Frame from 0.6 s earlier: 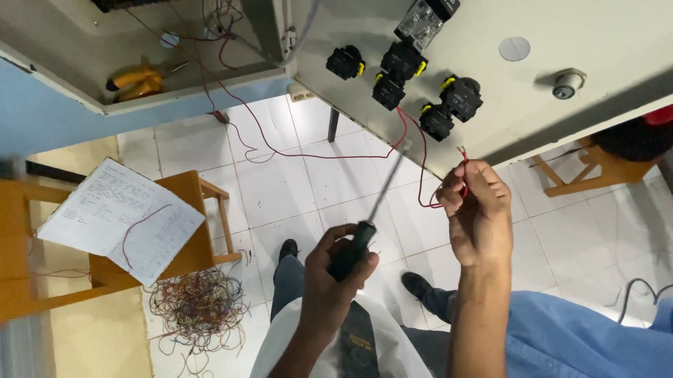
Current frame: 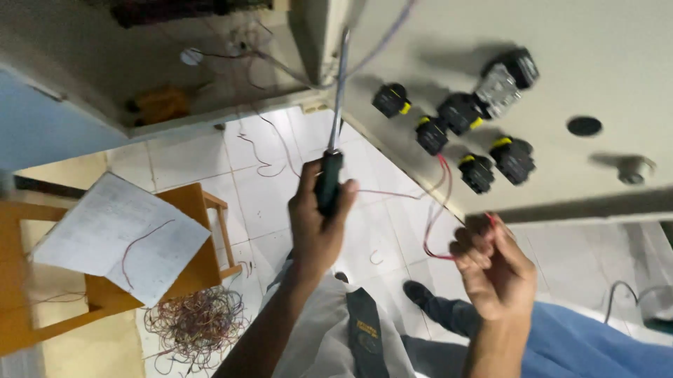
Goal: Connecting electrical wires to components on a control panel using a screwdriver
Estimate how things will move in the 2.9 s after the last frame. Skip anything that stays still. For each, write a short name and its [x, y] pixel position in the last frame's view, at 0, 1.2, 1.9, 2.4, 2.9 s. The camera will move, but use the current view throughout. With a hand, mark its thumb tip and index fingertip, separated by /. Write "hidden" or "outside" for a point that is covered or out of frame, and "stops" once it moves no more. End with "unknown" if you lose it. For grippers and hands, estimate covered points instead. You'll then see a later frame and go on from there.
screwdriver with dark green handle: [332, 158] [205, 85] stops
short red wires: [428, 250] [380, 218] [417, 209] [424, 206] [416, 208]
left hand: [340, 187]/[330, 174] [356, 253]/[368, 244] [417, 240]/[418, 244] [473, 274]/[463, 274] [464, 267]/[460, 269]
right hand: [495, 231]/[489, 236] [361, 257]/[352, 261] [427, 263]/[422, 254] [476, 284]/[484, 274] [470, 282]/[473, 280]

